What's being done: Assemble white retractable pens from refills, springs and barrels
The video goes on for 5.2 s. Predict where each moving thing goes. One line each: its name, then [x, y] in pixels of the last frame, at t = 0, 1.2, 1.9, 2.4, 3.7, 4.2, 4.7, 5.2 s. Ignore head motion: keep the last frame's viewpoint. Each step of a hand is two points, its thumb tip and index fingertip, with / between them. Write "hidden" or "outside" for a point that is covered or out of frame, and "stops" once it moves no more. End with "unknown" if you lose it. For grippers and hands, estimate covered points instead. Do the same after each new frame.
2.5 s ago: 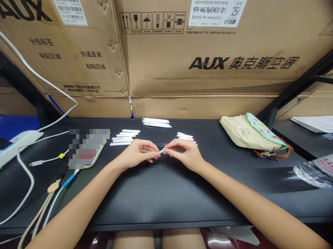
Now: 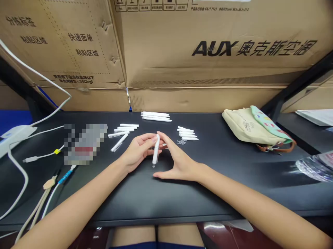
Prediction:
white pen barrel with clear clip: [156, 150] [158, 151] [157, 151] [160, 153] [158, 165] [155, 165] stops
clear push button: [153, 166] hidden hidden hidden hidden hidden [156, 173] [156, 173]
left hand: [160, 139]/[162, 139] [161, 139]/[163, 138] [161, 140]/[164, 139] [164, 142]/[164, 142] [163, 146]/[164, 144] stops
right hand: [155, 176]/[156, 132] [155, 173]/[159, 131] [155, 172]/[158, 132] [156, 168]/[158, 139] [157, 177]/[158, 138] [156, 176]/[159, 138] [156, 180]/[158, 137] [157, 180]/[159, 136]

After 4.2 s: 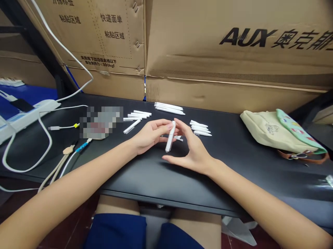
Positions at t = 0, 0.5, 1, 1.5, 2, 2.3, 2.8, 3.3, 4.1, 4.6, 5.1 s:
white pen barrel with clear clip: [171, 137] [170, 137] [171, 136] [172, 139] [217, 100] [181, 127] [184, 131] [169, 122] [164, 121] [173, 137] [174, 143]
clear push button: hidden [166, 153] [166, 153] [167, 154] [187, 120] [181, 133] [176, 144] hidden hidden [167, 152] [167, 157]
black ink refill: hidden hidden hidden hidden hidden hidden hidden hidden [167, 128] [195, 105] [193, 121]
left hand: [177, 127]/[177, 127] [177, 127]/[177, 127] [177, 126]/[177, 126] [179, 131]/[172, 130] [163, 106]/[162, 118] [161, 109]/[159, 119] [177, 131]/[174, 132] [174, 125]/[170, 119] [170, 124]/[165, 119] [180, 134]/[178, 133] [182, 142]/[185, 137]
right hand: [165, 157]/[174, 119] [164, 161]/[174, 118] [165, 162]/[175, 116] [174, 144]/[174, 124] [211, 109]/[217, 102] [185, 121]/[186, 118] [190, 122]/[191, 120] [180, 118]/[180, 118] [171, 126]/[171, 128] [207, 104]/[208, 106] [203, 107]/[205, 113]

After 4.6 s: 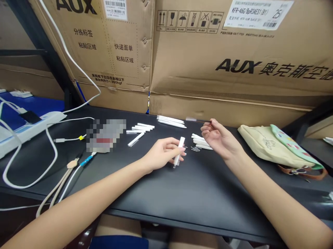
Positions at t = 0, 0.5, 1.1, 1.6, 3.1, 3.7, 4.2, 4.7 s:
white pen barrel with clear clip: [179, 151] [181, 158] [183, 160] [184, 162] [180, 162] [181, 164] [178, 160] [178, 161]
clear push button: [174, 167] [174, 172] [176, 174] [177, 176] [174, 177] [174, 179] [171, 174] [172, 175]
black ink refill: [199, 121] [198, 136] [195, 140] [194, 141] [191, 140] [194, 144] [188, 138] [189, 138]
small metal spring: hidden hidden hidden hidden [199, 135] [198, 137] [191, 134] [191, 134]
left hand: [187, 149]/[184, 147] [189, 157]/[190, 151] [195, 158]/[192, 149] [196, 158]/[192, 150] [194, 150]/[193, 151] [196, 154]/[196, 155] [191, 148]/[191, 150] [192, 149]/[192, 150]
right hand: [210, 121]/[211, 123] [207, 123]/[208, 129] [196, 132]/[198, 137] [192, 137]/[192, 140] [200, 137]/[195, 134] [200, 136]/[197, 133] [205, 126]/[206, 126] [197, 134]/[196, 135]

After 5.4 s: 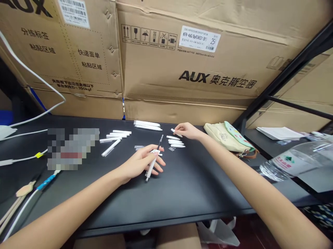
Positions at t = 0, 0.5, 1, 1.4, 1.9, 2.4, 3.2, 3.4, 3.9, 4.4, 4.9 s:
white pen barrel with clear clip: [152, 165] [154, 172] [153, 171] [153, 159] [155, 160] [155, 160] [153, 158] [154, 147] [150, 155] stops
clear push button: [147, 180] [147, 186] [147, 183] hidden hidden hidden hidden hidden [146, 139] hidden hidden
black ink refill: [160, 142] [167, 150] [165, 154] hidden hidden hidden hidden hidden hidden hidden hidden
small metal spring: [162, 138] [170, 146] hidden hidden hidden hidden hidden hidden hidden hidden hidden
white tapered pen front section: [176, 133] [180, 134] [174, 143] [172, 149] [170, 153] [171, 152] [170, 152] [173, 147] [157, 173] stops
left hand: [163, 151]/[164, 152] [169, 160]/[169, 161] [169, 159]/[168, 159] [167, 157]/[164, 158] [166, 159]/[166, 159] [166, 159]/[167, 160] [164, 158]/[166, 158] [154, 143]/[150, 143] [149, 142]/[146, 141] stops
right hand: [173, 133]/[176, 134] [178, 134]/[175, 134] [170, 144]/[168, 144] [166, 151]/[171, 152] [174, 149]/[174, 152] [173, 153]/[173, 154] [169, 153]/[169, 152] [169, 150]/[171, 152] [156, 174]/[159, 178] stops

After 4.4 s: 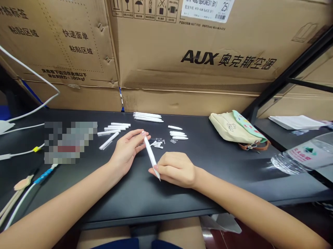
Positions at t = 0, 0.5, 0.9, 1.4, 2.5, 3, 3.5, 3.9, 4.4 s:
white pen barrel with clear clip: [149, 148] [149, 148] [151, 116] [143, 120] stops
white tapered pen front section: [156, 170] [156, 170] [167, 121] [155, 122] [158, 123] stops
small white click cam: hidden hidden hidden hidden [156, 145] [153, 147] [150, 149] [159, 154] [165, 160]
clear push button: hidden hidden hidden hidden [141, 149] [147, 149] [148, 150] [156, 157] [162, 160]
left hand: [147, 133]/[144, 131] [146, 133]/[143, 131] [142, 133]/[140, 133] [149, 137]/[143, 140] [140, 150]/[139, 153] [145, 149]/[146, 153] [148, 152]/[148, 155] [157, 159]/[156, 161] [164, 162]/[157, 158]
right hand: [154, 171]/[157, 174] [153, 170]/[156, 174] [166, 125]/[167, 126] [155, 123]/[154, 124] [159, 148]/[160, 150] [159, 150]/[159, 152] [156, 151]/[152, 151] [162, 158]/[162, 157] [168, 165]/[166, 163]

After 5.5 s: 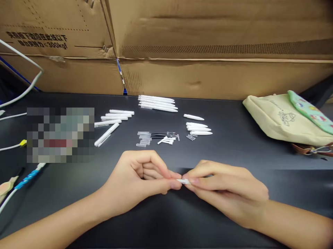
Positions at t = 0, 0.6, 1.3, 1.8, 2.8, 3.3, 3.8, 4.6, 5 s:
small white click cam: [184, 181] [185, 183] [191, 175] [215, 144] hidden hidden hidden hidden hidden
clear push button: [178, 181] [188, 177] [200, 172] [226, 137] [187, 186] [186, 185] [177, 177] [162, 162] [162, 172]
white pen barrel with clear clip: [107, 135] [107, 135] [114, 131] [186, 167] [187, 160] [186, 159] [191, 181] [161, 131] [171, 142]
left hand: [181, 187]/[166, 182] [185, 195]/[169, 188] [111, 135]/[106, 139] [196, 172]/[187, 171] [193, 156]/[199, 160] [194, 153]/[200, 157] [193, 188]/[196, 188] [160, 125]/[168, 125] [174, 139]/[184, 139]
right hand: [193, 187]/[184, 194] [194, 189]/[182, 192] [199, 175]/[198, 176] [222, 144]/[228, 143] [183, 194]/[189, 134] [184, 191]/[190, 131] [190, 136]/[184, 126] [167, 118]/[169, 120] [214, 51]/[212, 60]

